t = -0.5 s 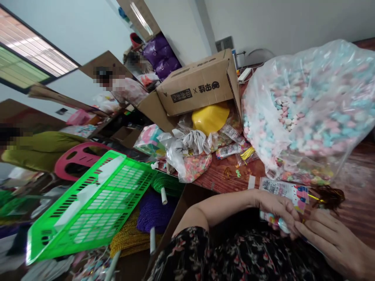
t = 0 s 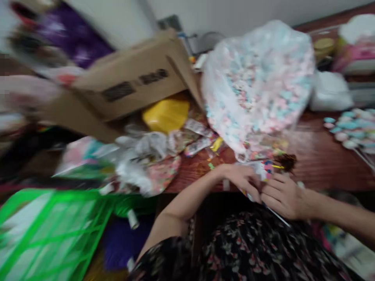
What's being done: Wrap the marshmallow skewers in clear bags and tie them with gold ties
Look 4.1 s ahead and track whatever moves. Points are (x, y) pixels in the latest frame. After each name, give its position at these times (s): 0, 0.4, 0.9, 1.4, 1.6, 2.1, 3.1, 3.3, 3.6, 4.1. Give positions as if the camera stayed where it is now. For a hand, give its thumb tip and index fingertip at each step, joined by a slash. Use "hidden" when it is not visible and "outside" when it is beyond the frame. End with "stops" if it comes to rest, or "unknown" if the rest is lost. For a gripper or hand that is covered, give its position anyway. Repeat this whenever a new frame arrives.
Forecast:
wrapped marshmallow skewer: (255, 199) (259, 165) (247, 168) (197, 210) hidden hidden hidden hidden hidden hidden
left hand: (259, 205)/(255, 199) (266, 176)/(267, 177) (252, 173)/(254, 169) (196, 215)/(202, 216) (186, 225)/(186, 228) (254, 174)/(262, 169) (251, 170)/(256, 168) stops
right hand: (267, 201)/(263, 201) (267, 163)/(265, 167) (256, 166)/(255, 171) (257, 187)/(252, 188) (285, 175)/(279, 175) (334, 155)/(328, 152) (369, 116)/(366, 117) (366, 111)/(365, 114) (367, 110)/(366, 113) (372, 113)/(368, 116)

